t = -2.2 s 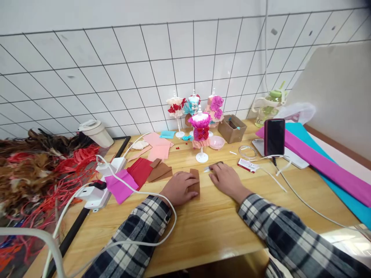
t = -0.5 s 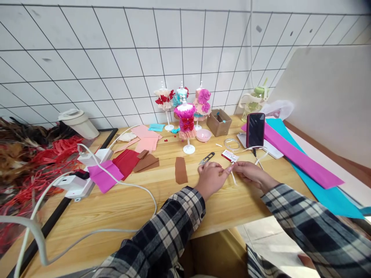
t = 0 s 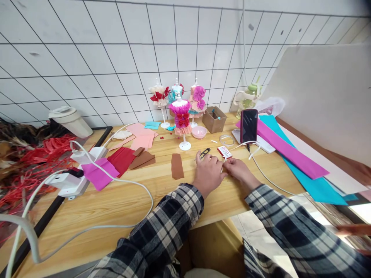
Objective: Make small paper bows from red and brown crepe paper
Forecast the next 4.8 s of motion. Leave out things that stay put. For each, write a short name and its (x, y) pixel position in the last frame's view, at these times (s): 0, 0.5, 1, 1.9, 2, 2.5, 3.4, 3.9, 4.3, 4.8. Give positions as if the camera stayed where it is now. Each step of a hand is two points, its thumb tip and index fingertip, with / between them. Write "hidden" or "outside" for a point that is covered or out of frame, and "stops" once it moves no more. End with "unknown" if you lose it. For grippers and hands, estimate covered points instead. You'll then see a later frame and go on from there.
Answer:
long white tape strip: (225, 159) (242, 150) (245, 147) (249, 146) (249, 146) (258, 148) (251, 152) stops
short white tape piece: hidden hidden hidden hidden hidden (204, 147) (167, 151) (169, 151) (169, 152) (184, 144)
left hand: (226, 172)/(221, 168) (217, 165)/(216, 168) (215, 165)/(214, 167) (220, 162)/(221, 163) (220, 162)/(221, 163) (203, 144)/(201, 141) (168, 153)/(168, 148) (169, 155)/(169, 149) (170, 155)/(169, 150) (172, 159)/(174, 158)
right hand: (222, 165)/(225, 168) (226, 164)/(223, 160) (221, 163)/(217, 159) (222, 162)/(222, 161) (223, 162)/(221, 162) (230, 155)/(228, 142) (174, 159)/(169, 157) (175, 156)/(174, 155) (176, 157)/(174, 153) (184, 145)/(184, 145)

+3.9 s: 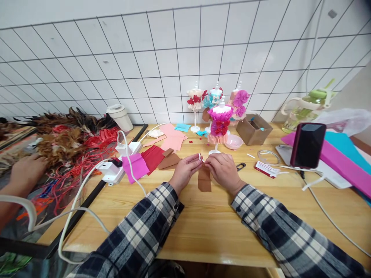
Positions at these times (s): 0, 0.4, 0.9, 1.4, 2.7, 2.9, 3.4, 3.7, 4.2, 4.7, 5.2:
short white tape piece: (201, 158) (201, 158) (218, 153) (217, 156) (202, 158) (203, 160) (204, 158) (202, 164) stops
left hand: (201, 162)/(201, 156) (202, 163)/(201, 156) (203, 167)/(205, 166) (207, 166)/(210, 165) (204, 165)/(206, 163) (204, 165)/(206, 164) (202, 165)/(208, 166) (202, 166)/(205, 169) (204, 165)/(207, 165) (205, 165)/(207, 165) (203, 165)/(207, 168)
right hand: (207, 165)/(206, 163) (208, 165)/(206, 160) (219, 154)/(218, 154) (216, 155)/(216, 156) (208, 163)/(204, 163) (208, 164)/(204, 163) (207, 165)/(202, 164) (206, 166)/(202, 165) (207, 164)/(204, 164) (208, 164)/(206, 164) (206, 166)/(204, 161)

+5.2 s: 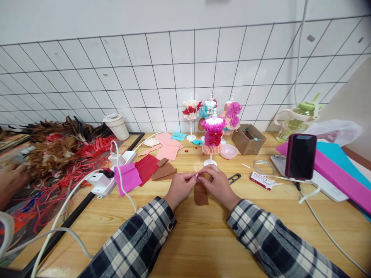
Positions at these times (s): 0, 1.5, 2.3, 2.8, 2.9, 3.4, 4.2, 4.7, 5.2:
short white tape piece: (197, 172) (204, 177) (200, 181) (199, 180) (199, 180) (200, 184) (202, 190) (201, 183) (187, 179)
left hand: (197, 177)/(202, 179) (200, 181)/(204, 181) (200, 183)/(204, 184) (197, 183)/(201, 186) (198, 183)/(202, 186) (199, 185)/(202, 190) (202, 183)/(205, 186) (200, 183)/(202, 188) (187, 174)/(186, 181)
right hand: (201, 177)/(199, 172) (211, 173)/(208, 171) (203, 183)/(200, 182) (202, 184)/(200, 183) (202, 183)/(201, 182) (202, 186)/(202, 186) (204, 182)/(204, 182) (203, 184)/(204, 186) (214, 169)/(215, 169)

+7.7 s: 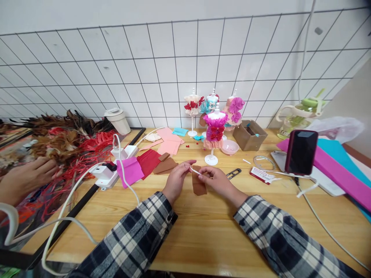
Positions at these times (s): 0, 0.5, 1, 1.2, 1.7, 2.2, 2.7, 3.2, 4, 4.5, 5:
small brown crepe paper strip: (199, 182) (198, 167) (197, 163) stops
short white tape piece: (196, 171) (204, 166) (202, 172) (202, 171) (201, 167) (202, 166) (200, 164) (201, 167) (201, 174) stops
left hand: (189, 166)/(191, 172) (197, 170)/(201, 170) (200, 175)/(204, 176) (201, 174)/(204, 175) (195, 164)/(201, 171) (197, 167)/(199, 171) (195, 165)/(197, 170) (199, 167)/(201, 173) (201, 175)/(202, 174) stops
right hand: (199, 176)/(198, 176) (206, 170)/(203, 166) (205, 173)/(203, 173) (205, 170)/(203, 170) (209, 165)/(207, 165) (209, 165)/(209, 166) (205, 168)/(201, 162) (207, 165)/(203, 165) (202, 175)/(201, 179) (204, 175)/(203, 177) (205, 176)/(205, 178)

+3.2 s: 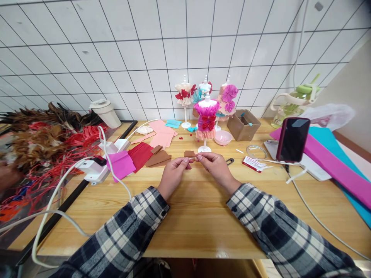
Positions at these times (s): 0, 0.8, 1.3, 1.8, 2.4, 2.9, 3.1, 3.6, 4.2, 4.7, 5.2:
short white tape piece: (192, 158) (192, 165) (194, 165) (194, 167) (192, 164) (192, 164) (192, 165) (193, 166) (193, 174) (194, 172) (192, 166)
left hand: (190, 159)/(193, 165) (192, 166)/(194, 166) stops
right hand: (198, 157)/(195, 156) (194, 167)/(193, 170) (196, 167)/(195, 169) (197, 168)/(197, 169) (196, 164)/(194, 165) (194, 164)/(193, 164) (195, 165)/(194, 165) (195, 167)/(194, 168) (193, 168)/(193, 170) (195, 164)/(193, 159) (195, 166)/(196, 166)

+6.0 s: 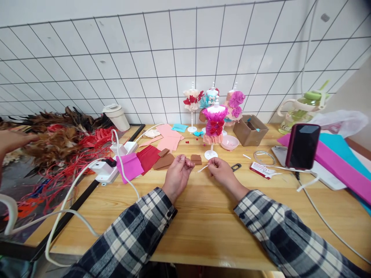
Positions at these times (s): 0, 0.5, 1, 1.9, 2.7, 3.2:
left hand: (187, 157)/(185, 160) (197, 164)/(195, 167) (198, 164)/(197, 166) (205, 170)/(200, 168) (205, 171)/(201, 156) (230, 190)/(230, 186)
right hand: (208, 166)/(208, 167) (267, 116)/(269, 113) unknown

